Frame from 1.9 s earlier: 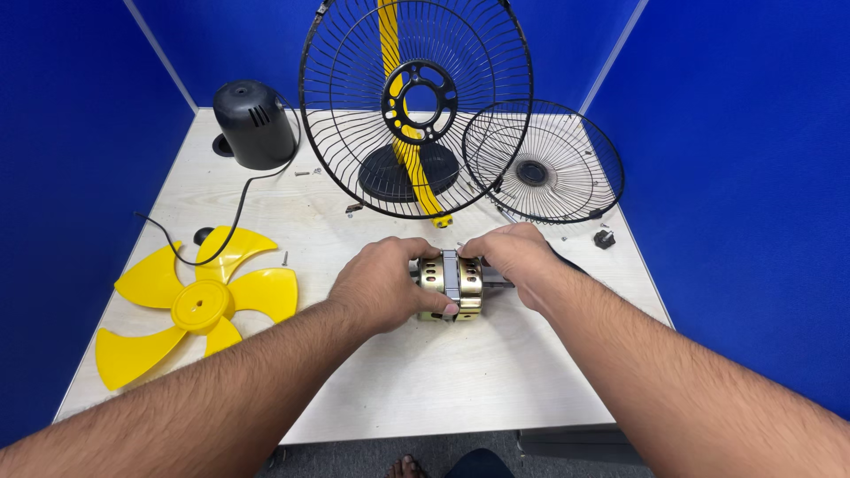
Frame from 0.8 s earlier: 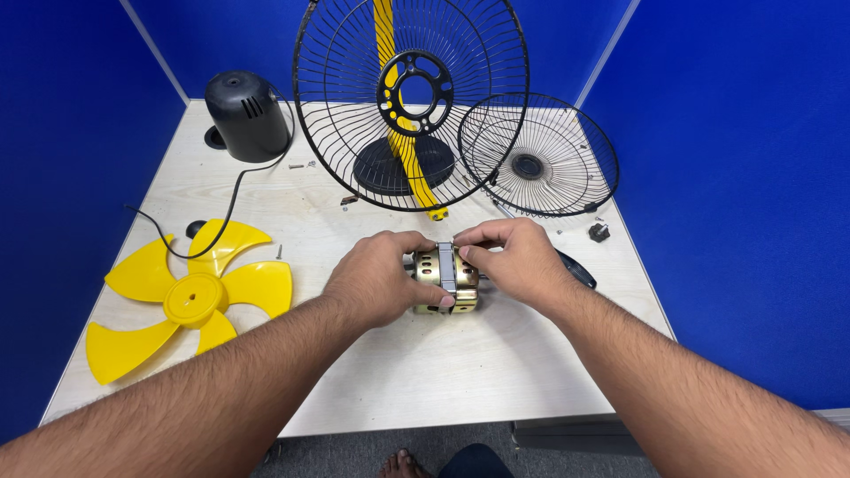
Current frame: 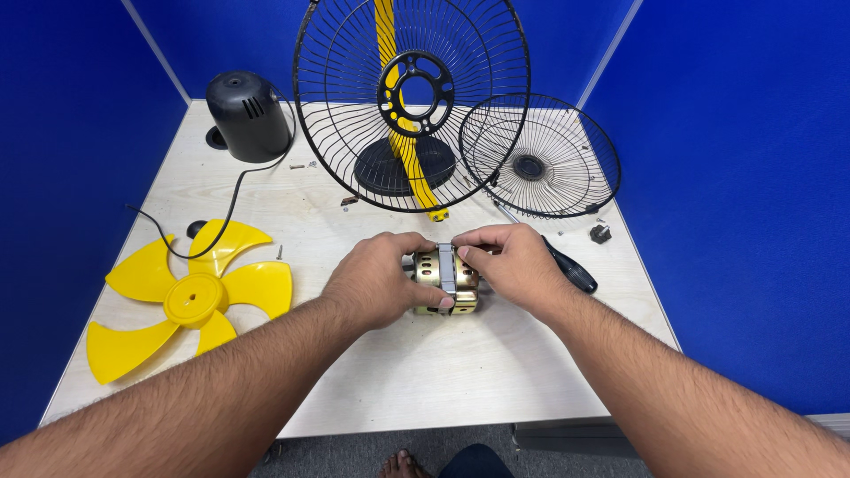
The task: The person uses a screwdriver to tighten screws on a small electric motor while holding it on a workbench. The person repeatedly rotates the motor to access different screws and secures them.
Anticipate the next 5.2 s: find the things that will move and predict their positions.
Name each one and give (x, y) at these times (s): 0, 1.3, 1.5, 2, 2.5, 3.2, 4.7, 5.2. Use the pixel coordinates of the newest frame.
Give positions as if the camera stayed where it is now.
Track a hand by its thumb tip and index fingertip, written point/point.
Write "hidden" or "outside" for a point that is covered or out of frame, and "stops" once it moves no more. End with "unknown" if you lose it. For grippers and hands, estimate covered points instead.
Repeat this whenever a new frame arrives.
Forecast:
left hand: (450, 310)/(427, 255) (451, 310)/(426, 255) (450, 310)/(427, 255) (449, 309)/(425, 255) (450, 308)/(426, 255) (465, 290)/(435, 261) stops
right hand: (463, 254)/(457, 248) (482, 261)/(479, 253) (479, 260)/(478, 259) (464, 236)/(467, 247) (461, 240)/(478, 244) (467, 248)/(460, 249) stops

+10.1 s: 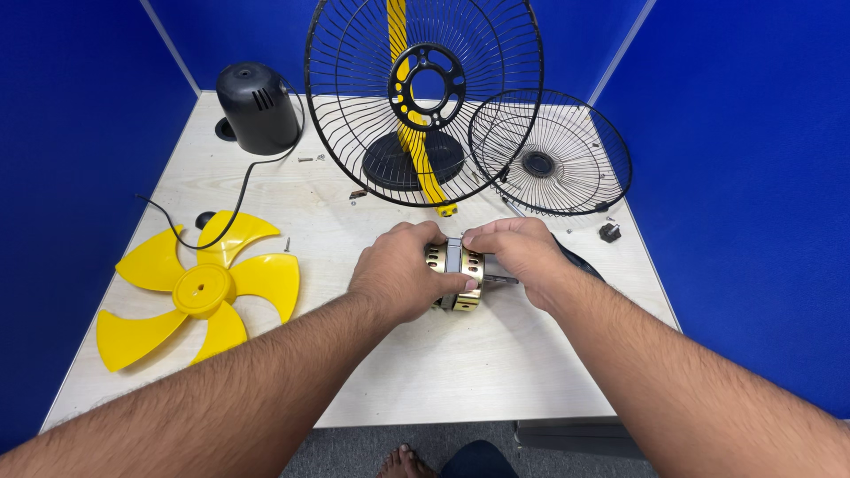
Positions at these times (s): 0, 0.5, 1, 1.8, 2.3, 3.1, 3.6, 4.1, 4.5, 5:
right hand: (470, 241)/(465, 243) (471, 245)/(466, 247) (483, 234)/(467, 237) (469, 240)/(465, 245) (474, 241)/(477, 250) (477, 233)/(485, 234) (469, 246)/(469, 233) stops

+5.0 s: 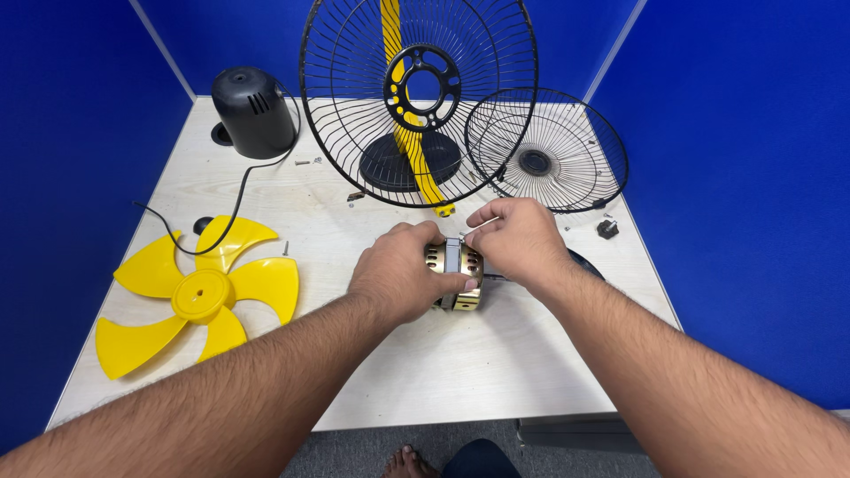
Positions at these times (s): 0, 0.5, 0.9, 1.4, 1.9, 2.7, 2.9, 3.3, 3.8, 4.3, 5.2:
brass-colored electric motor: (454, 274) (455, 273) (455, 274) (452, 273) (448, 282) (450, 282) (451, 281) (456, 285) (465, 283) (472, 274) (483, 262)
left hand: (473, 289)/(435, 253) (476, 290)/(435, 252) (474, 291)/(435, 250) (477, 294)/(429, 257) (429, 271)/(421, 250) (427, 271)/(427, 251) (429, 271)/(432, 248) (436, 274)/(436, 256) (448, 276)/(443, 265) (448, 272)/(444, 259) (464, 285)/(444, 271)
right hand: (471, 243)/(473, 231) (470, 239)/(471, 234) (474, 237)/(468, 234) (481, 236)/(463, 224) (438, 280)/(453, 219) (458, 270)/(439, 221) (459, 270)/(439, 224) (472, 268)/(447, 242) (484, 271)/(453, 238) (486, 267)/(496, 228) (481, 288)/(493, 228)

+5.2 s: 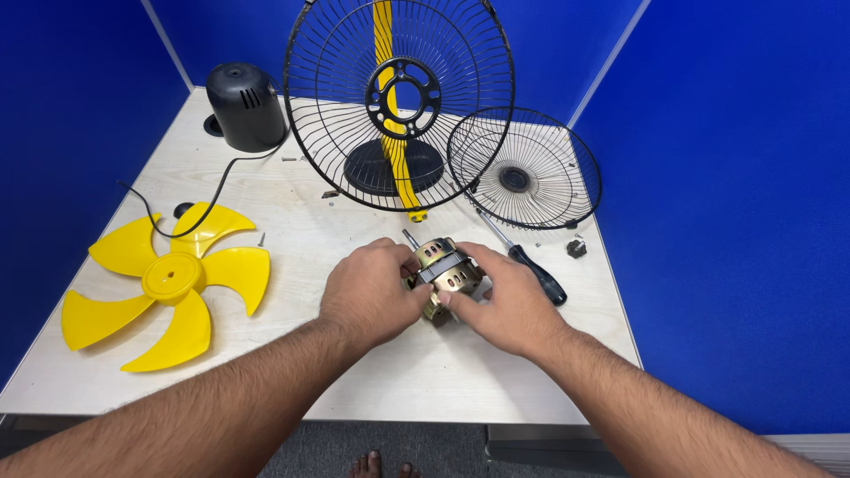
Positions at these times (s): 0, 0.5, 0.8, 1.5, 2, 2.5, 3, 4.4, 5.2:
brass-colored electric motor: (445, 272) (432, 263) (423, 258) (434, 251) stops
black-handled screwdriver: (521, 256) (521, 256) (521, 256) (530, 255) (551, 270) (520, 287) (523, 283) (510, 296) (509, 298)
left hand: (424, 293)/(407, 278) (411, 288)/(407, 274) (406, 279)/(400, 270) (433, 286)/(405, 272) (437, 266)/(417, 261) (437, 268)/(418, 263) stops
right hand: (440, 297)/(457, 240) (440, 296)/(447, 225) (435, 288)/(436, 215) (534, 279)/(549, 253) (569, 288)/(565, 275) (534, 300)/(535, 286) (534, 299)/(533, 281) (513, 307)/(520, 304) (505, 314)/(523, 314)

